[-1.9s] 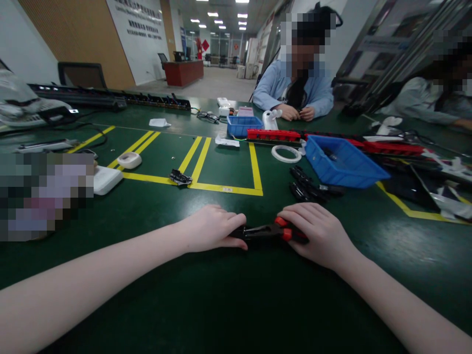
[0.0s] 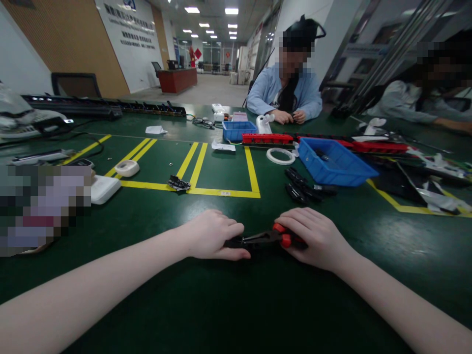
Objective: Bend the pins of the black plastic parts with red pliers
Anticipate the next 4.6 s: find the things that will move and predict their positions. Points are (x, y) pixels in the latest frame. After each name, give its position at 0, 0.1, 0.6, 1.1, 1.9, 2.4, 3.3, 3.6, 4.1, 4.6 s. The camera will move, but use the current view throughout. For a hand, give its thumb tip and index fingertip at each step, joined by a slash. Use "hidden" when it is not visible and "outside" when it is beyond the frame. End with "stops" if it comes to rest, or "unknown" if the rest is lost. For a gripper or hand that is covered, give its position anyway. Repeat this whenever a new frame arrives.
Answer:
right hand: (283, 235)/(275, 224) (284, 234)/(276, 224) (283, 234)/(273, 224) (281, 235)/(272, 225) (282, 237)/(275, 227) (281, 238)/(275, 228) (275, 243)/(275, 230) (276, 243)/(275, 229) (275, 246)/(272, 232) (275, 247)/(272, 233)

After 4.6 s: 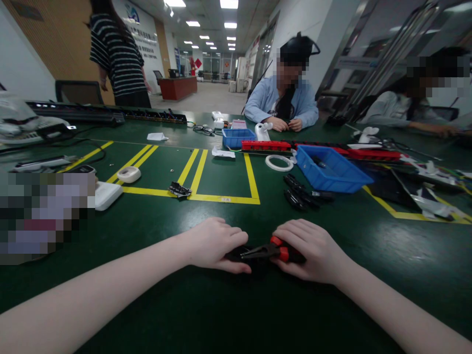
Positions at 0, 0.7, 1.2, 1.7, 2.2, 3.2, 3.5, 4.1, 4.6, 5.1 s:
black plastic part with pins: (237, 255) (238, 253) (238, 253) (237, 252) (239, 249) (238, 248) (238, 248) (237, 246) stops
left hand: (250, 274)/(238, 249) (251, 272)/(238, 247) (251, 270)/(237, 248) (251, 269)/(237, 248) (251, 265)/(239, 243) (252, 263)/(236, 244) (252, 263)/(236, 245) (251, 263)/(237, 242) (250, 263)/(237, 243) (253, 266)/(238, 241)

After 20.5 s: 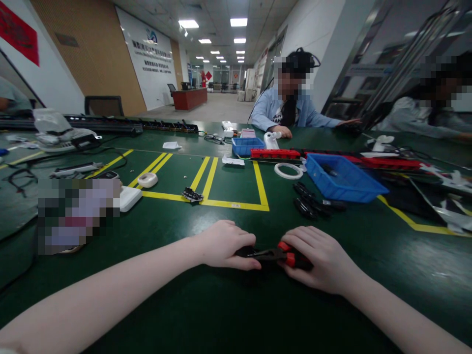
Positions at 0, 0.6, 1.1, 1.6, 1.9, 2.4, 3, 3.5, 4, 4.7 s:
red and black pliers: (282, 255) (285, 249) (284, 255) (285, 255) (284, 256) (283, 251) (284, 247) (285, 245) (286, 244) (288, 237)
black plastic part with pins: (246, 253) (246, 251) (246, 253) (246, 253) (246, 254) (246, 249) (247, 248) (248, 247) (249, 247) (248, 240)
left hand: (261, 270)/(245, 252) (260, 268)/(246, 250) (261, 272)/(248, 251) (261, 273)/(249, 251) (261, 273)/(248, 250) (261, 267)/(252, 246) (259, 264)/(257, 245) (253, 250)/(264, 237) (250, 235)/(255, 227) (253, 249)/(261, 229)
right hand: (285, 258)/(280, 244) (285, 252)/(283, 239) (286, 257)/(283, 244) (287, 257)/(284, 243) (285, 257)/(281, 245) (285, 255)/(282, 243) (285, 253)/(283, 239) (285, 252)/(284, 238) (285, 251)/(284, 237) (287, 243)/(288, 232)

